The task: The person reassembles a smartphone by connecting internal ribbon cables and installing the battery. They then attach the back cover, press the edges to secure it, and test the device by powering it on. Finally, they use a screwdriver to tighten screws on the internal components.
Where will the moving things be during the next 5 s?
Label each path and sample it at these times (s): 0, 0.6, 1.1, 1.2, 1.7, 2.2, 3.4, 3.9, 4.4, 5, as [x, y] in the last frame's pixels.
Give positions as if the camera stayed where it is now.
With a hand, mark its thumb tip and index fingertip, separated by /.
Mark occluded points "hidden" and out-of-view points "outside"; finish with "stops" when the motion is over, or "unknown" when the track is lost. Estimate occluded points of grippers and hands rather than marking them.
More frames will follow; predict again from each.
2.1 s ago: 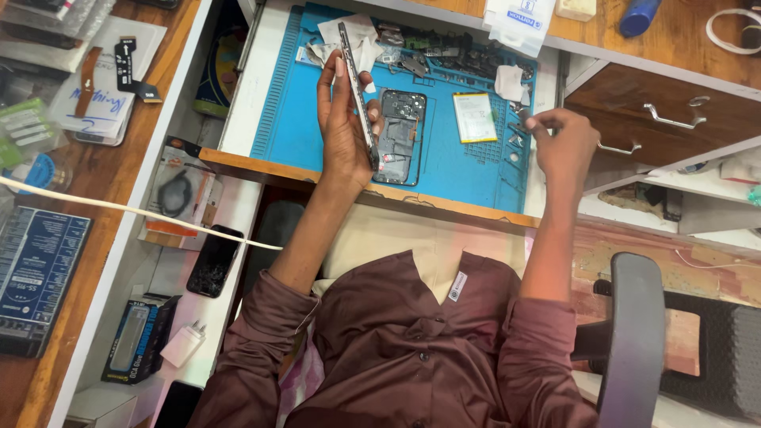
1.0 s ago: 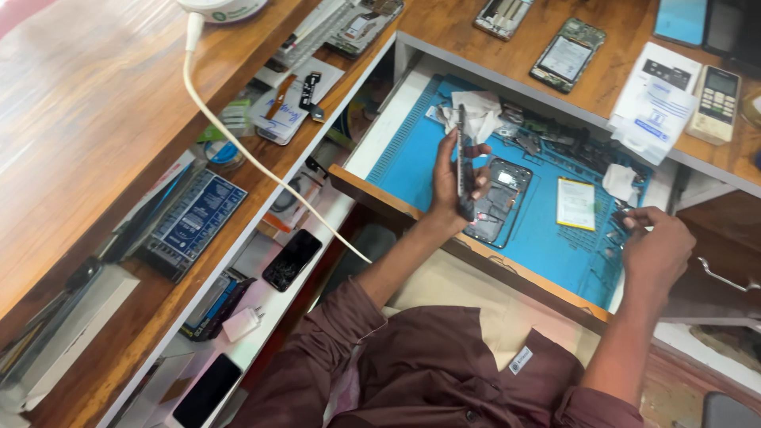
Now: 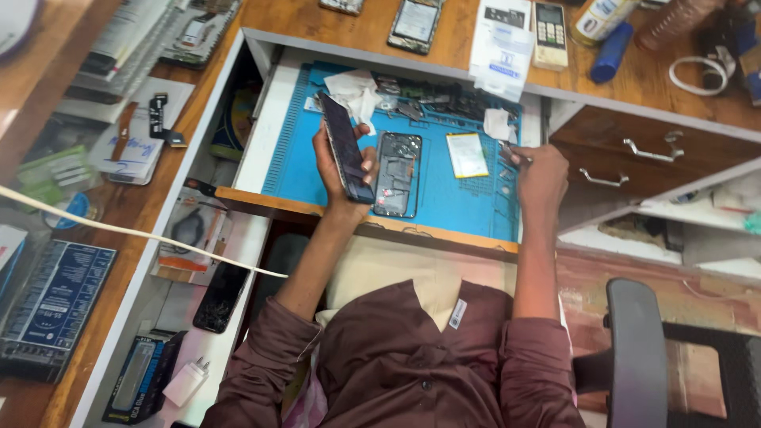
right hand: [524, 156]/[515, 146] [519, 164]/[506, 148] [497, 169]/[504, 159] [500, 165]/[507, 159] [514, 156]/[515, 156] [502, 164]/[507, 159] [499, 165]/[508, 165] [499, 180]/[506, 183] [497, 189]/[499, 180] [472, 172]/[474, 164]

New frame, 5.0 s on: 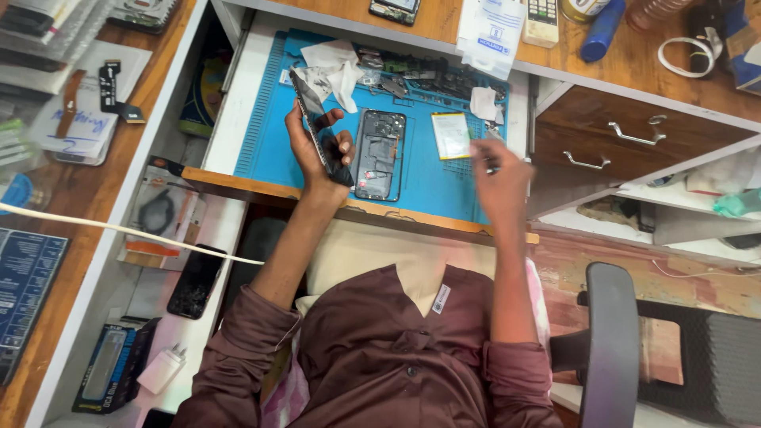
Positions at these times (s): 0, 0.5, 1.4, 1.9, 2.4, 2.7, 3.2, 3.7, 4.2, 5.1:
opened smartphone with exposed battery: [321, 127] [301, 126] [304, 127] [314, 123] [373, 133] [376, 134] [371, 138] [370, 138] [339, 117] [307, 116]
black phone midframe: [379, 156] [380, 154] [365, 152] [361, 151] hidden hidden hidden hidden [354, 186] [351, 162]
grey phone back cover: hidden hidden [362, 161] [356, 160] hidden hidden hidden hidden hidden [340, 182]
left hand: [291, 102]/[324, 107] [266, 105]/[297, 102] [271, 105]/[304, 102] [289, 94]/[302, 77] [375, 107]/[350, 73] [342, 94]/[346, 65] [390, 118]/[357, 70] [391, 119]/[350, 67] [311, 88]/[317, 66] [249, 106]/[277, 71]
right hand: [467, 152]/[470, 144] [394, 169]/[409, 146] [383, 157]/[391, 139] [375, 164]/[383, 142] [398, 131]/[382, 137] [391, 154]/[385, 151] [387, 163]/[384, 155] [385, 163]/[381, 152] [398, 152]/[391, 148] [362, 168]/[367, 162]

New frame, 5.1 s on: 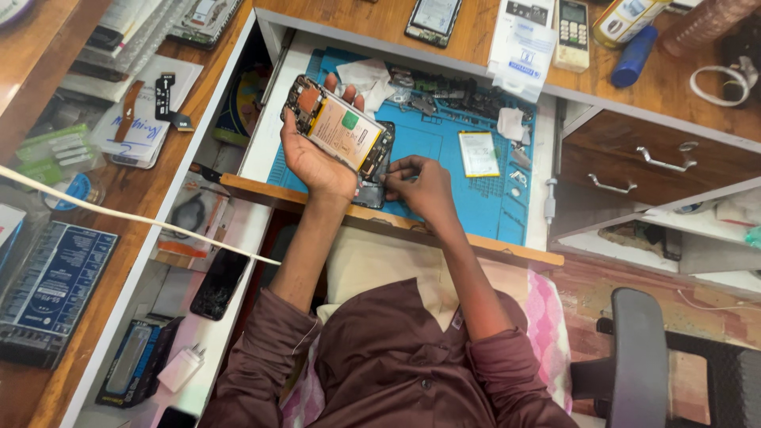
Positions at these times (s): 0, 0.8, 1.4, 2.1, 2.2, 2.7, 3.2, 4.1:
opened smartphone with exposed battery: [337, 126] [361, 130] [375, 140] [386, 149] [389, 153] [394, 160] [402, 165] [407, 171]
black phone midframe: [375, 172] [463, 122] [449, 130] [434, 134] [424, 150] [416, 147] [416, 153] [414, 157]
grey phone back cover: [370, 190] [361, 162] stops
left hand: [284, 113]/[312, 81] [305, 109]/[344, 84] [320, 110]/[357, 87] [331, 115]/[363, 83] [339, 116]/[373, 85] [347, 120]/[381, 92] [357, 122]/[393, 98] [373, 128]/[407, 118]
right hand: [385, 178]/[390, 173] [459, 151]/[464, 138] [497, 150]/[486, 139] [445, 180]/[455, 153] [418, 191]/[443, 156] [410, 187]/[422, 174] [408, 188]/[419, 150] [411, 185]/[415, 148]

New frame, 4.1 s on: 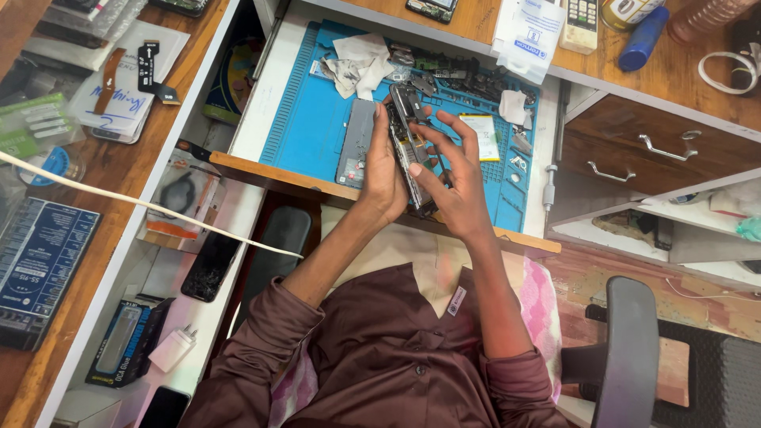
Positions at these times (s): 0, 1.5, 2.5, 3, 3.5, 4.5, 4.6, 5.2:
opened smartphone with exposed battery: [408, 157] [412, 167] stops
black phone midframe: [417, 143] [420, 140] [425, 151] [424, 151] [421, 158] [420, 160] stops
left hand: [374, 110]/[410, 100] [383, 116]/[420, 127] [379, 119]/[421, 132] stops
right hand: [413, 171]/[418, 132] [417, 164]/[417, 134] [412, 175]/[417, 138] [414, 174]/[420, 137] [410, 178]/[414, 143] [408, 179]/[412, 146] [408, 180]/[411, 147] [407, 182]/[408, 152]

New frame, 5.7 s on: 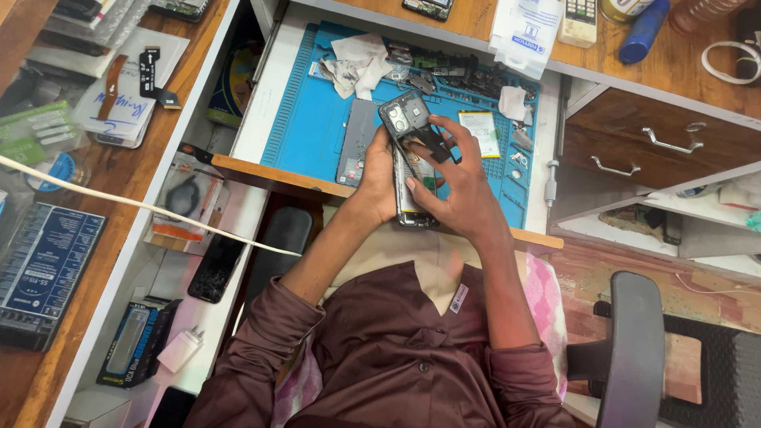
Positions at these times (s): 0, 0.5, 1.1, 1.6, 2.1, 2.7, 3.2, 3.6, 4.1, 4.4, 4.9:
opened smartphone with exposed battery: [414, 172] [415, 173] [411, 157] [407, 153] [407, 152] [398, 157] [403, 160] [412, 161] stops
black phone midframe: [424, 150] [424, 152] [421, 137] [407, 148] [407, 149] [398, 155] [403, 158] [412, 159] stops
left hand: [389, 118]/[437, 123] [391, 119]/[431, 124] [370, 108]/[416, 95] [363, 107]/[400, 91] [377, 107]/[419, 104] [371, 110]/[409, 109] [379, 110]/[417, 110] [389, 113]/[426, 114] [391, 115]/[433, 117] [386, 113]/[432, 117] [383, 111]/[428, 116]
right hand: [409, 184]/[407, 149] [408, 188]/[408, 153] [403, 177]/[428, 135] [390, 185]/[434, 128] [523, 307]/[534, 314] [522, 301]/[514, 284] [520, 307]/[508, 299] [521, 306]/[504, 296] [518, 296]/[504, 288] [521, 303]/[514, 290] [520, 293]/[525, 285]

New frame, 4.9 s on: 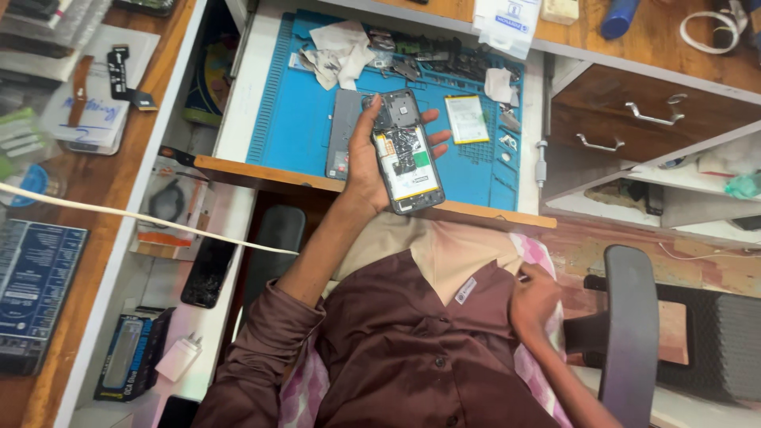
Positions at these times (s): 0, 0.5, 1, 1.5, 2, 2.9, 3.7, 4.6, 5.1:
opened smartphone with exposed battery: [403, 151] [401, 152] [397, 159] [412, 169] [423, 191] [411, 169] stops
black phone midframe: [403, 149] [401, 149] [397, 156] [414, 166] [425, 189] [411, 167] stops
working black smartphone: hidden [530, 323] [552, 343] [604, 202] [618, 197] [540, 221] [503, 234] [474, 284] [443, 322]
left hand: [369, 98]/[415, 101] [367, 96]/[412, 102] [378, 105]/[411, 113] [418, 114]/[439, 132] [443, 142]/[460, 163] [407, 119]/[435, 132] [404, 115]/[430, 127] [403, 115]/[430, 127] [401, 110]/[429, 129]
right hand: [514, 272]/[518, 264] [521, 327]/[523, 313] [548, 351]/[544, 320] [644, 212]/[599, 199] [648, 200]/[616, 184] [541, 257]/[526, 187] [516, 313]/[497, 193] [522, 233]/[443, 252] [517, 256]/[437, 258]

